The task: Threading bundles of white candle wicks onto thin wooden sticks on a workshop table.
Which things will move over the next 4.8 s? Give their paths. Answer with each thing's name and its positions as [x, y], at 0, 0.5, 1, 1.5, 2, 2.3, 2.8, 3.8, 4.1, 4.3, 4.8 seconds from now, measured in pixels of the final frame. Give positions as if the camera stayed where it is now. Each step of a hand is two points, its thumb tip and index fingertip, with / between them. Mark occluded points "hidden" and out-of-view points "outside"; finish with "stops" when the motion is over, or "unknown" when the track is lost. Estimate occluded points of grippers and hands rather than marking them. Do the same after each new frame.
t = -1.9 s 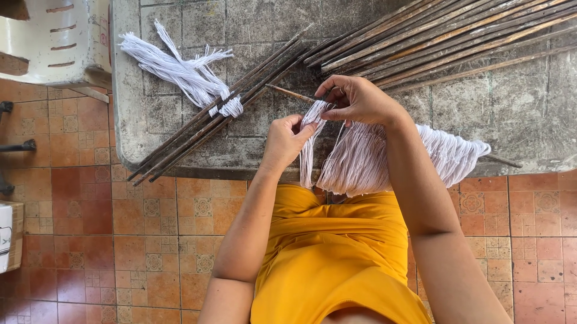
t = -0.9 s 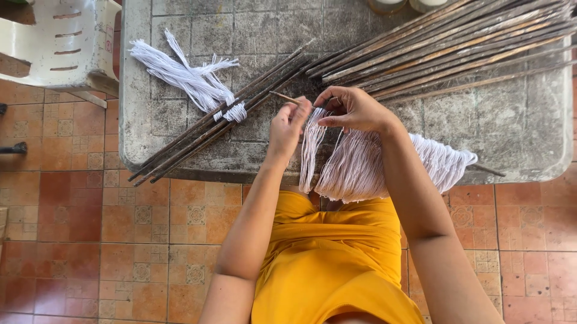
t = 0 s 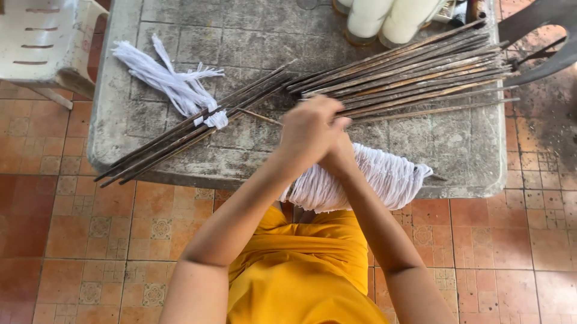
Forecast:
wooden stick loaded with white wicks: [356, 173] [371, 174] [351, 174] [350, 173] [346, 172] [346, 173] [325, 176] [326, 176] [330, 180] [335, 179] [348, 175]
thin dark wooden stick: [428, 112] [428, 106] [408, 49] [168, 174] [150, 173] [159, 171] [289, 100] [190, 114] [199, 114] stops
small bundle of white wicks: [287, 153] [288, 148] [284, 179] [288, 163] [288, 161] [289, 162] [271, 166] [166, 58] [178, 68] stops
left hand: [347, 123]/[342, 112] [400, 118]/[400, 112] [355, 97]/[372, 62] [188, 171]/[197, 159] [186, 162]/[189, 155] [199, 163]/[202, 158] [259, 161]/[250, 161] [202, 100]/[208, 96] [224, 115]/[224, 101] [284, 140]/[284, 132] [288, 135]/[288, 128]
right hand: [304, 136]/[298, 126] [307, 133]/[305, 127] [316, 143]/[319, 144] [307, 138]/[301, 127] [309, 140]/[300, 129] [308, 139]/[299, 128] [276, 150]/[258, 147] [298, 145]/[281, 136] [296, 147]/[278, 138] [297, 146]/[281, 138] [302, 136]/[306, 135]

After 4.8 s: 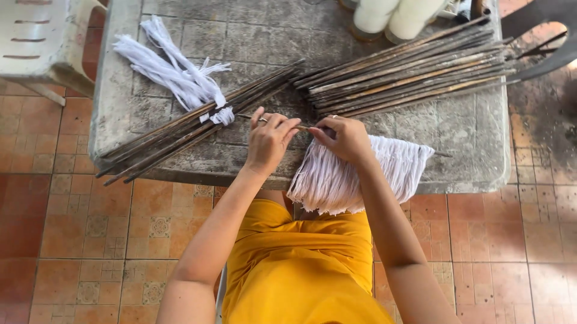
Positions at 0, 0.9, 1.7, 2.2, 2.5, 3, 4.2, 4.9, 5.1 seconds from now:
left hand: [298, 129]/[297, 122] [305, 133]/[307, 132] [303, 137]/[307, 137] [292, 182]/[303, 191] [269, 207]/[268, 212] [314, 141]/[304, 139] [291, 134]/[295, 138] [264, 120]/[272, 118] [261, 115]/[271, 112]
right hand: [313, 131]/[317, 129] [325, 131]/[315, 115] [321, 134]/[314, 120] [316, 131]/[312, 123] [311, 132]/[305, 118] [303, 123]/[295, 113] [313, 135]/[304, 123] [310, 138]/[306, 132] [331, 143]/[324, 134]

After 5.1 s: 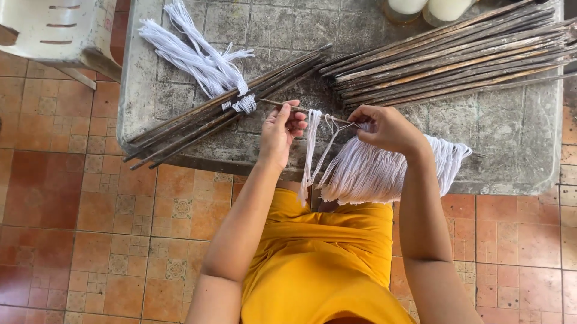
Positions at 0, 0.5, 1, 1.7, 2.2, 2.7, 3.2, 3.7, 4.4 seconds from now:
left hand: [287, 106]/[296, 103] [313, 126]/[321, 126] [291, 148]/[291, 152] [313, 173]/[313, 160] [323, 137]/[318, 130] [312, 129]/[315, 128] [316, 128]/[319, 127] [323, 132]/[319, 128] [322, 128]/[319, 127]
right hand: [359, 138]/[351, 127] [347, 137]/[343, 121] [353, 137]/[333, 123] [320, 126]/[318, 119] [324, 122]/[321, 106] [326, 121]/[322, 105] [325, 122]/[324, 106] [325, 121]/[324, 106] [329, 123]/[328, 106]

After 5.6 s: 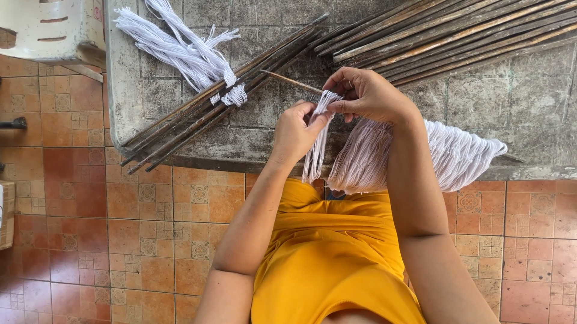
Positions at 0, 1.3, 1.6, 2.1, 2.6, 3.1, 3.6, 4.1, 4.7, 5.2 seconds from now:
left hand: [330, 117]/[323, 115] [305, 212]/[296, 225] [313, 132]/[310, 122] [315, 120]/[312, 107] [315, 119]/[312, 104] [318, 115]/[313, 100] [319, 124]/[315, 107] [322, 122]/[317, 117] [328, 129]/[322, 116] [325, 124]/[320, 120]

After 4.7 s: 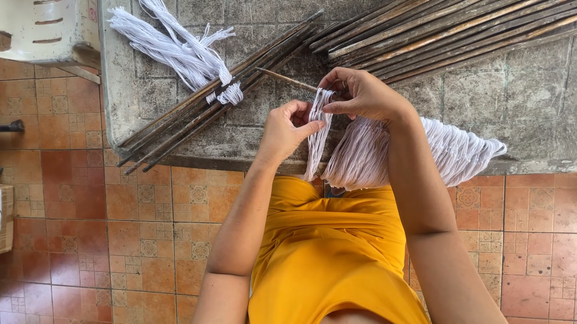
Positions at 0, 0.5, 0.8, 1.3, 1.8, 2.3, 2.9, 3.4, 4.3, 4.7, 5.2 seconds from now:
left hand: [324, 126]/[317, 112] [320, 120]/[315, 116] [320, 118]/[316, 117] [320, 122]/[314, 110] [322, 116]/[318, 113] [324, 119]/[319, 121] [323, 118]/[321, 120] [317, 115]/[316, 116] [329, 119]/[323, 120] [319, 117]/[316, 117] [282, 78]/[297, 81]
right hand: [323, 112]/[321, 90] [324, 112]/[322, 90] [323, 113]/[322, 89] [325, 114]/[324, 89] [323, 112]/[323, 88] [326, 113]/[325, 88] [327, 108]/[326, 88] [334, 111]/[327, 89] [335, 111]/[330, 88] [334, 112]/[330, 92] [361, 128]/[357, 111]

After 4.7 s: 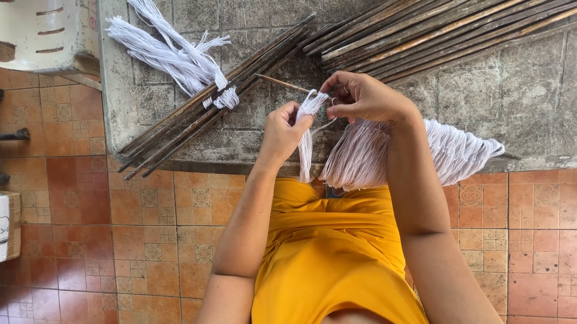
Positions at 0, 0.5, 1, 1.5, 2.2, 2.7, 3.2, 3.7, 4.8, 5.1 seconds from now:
left hand: [314, 119]/[312, 119] [277, 81]/[292, 84] [312, 124]/[321, 139] [293, 132]/[290, 126] [303, 115]/[306, 112] [307, 114]/[307, 112] [310, 115]/[308, 114] [313, 115]/[303, 113] [311, 118]/[307, 103] [312, 117]/[306, 102]
right hand: [329, 114]/[325, 94] [356, 130]/[352, 113] [310, 83]/[311, 92] [309, 111]/[309, 97] [309, 110]/[307, 91] [314, 108]/[313, 89] [313, 108]/[312, 90] [315, 111]/[313, 91] stops

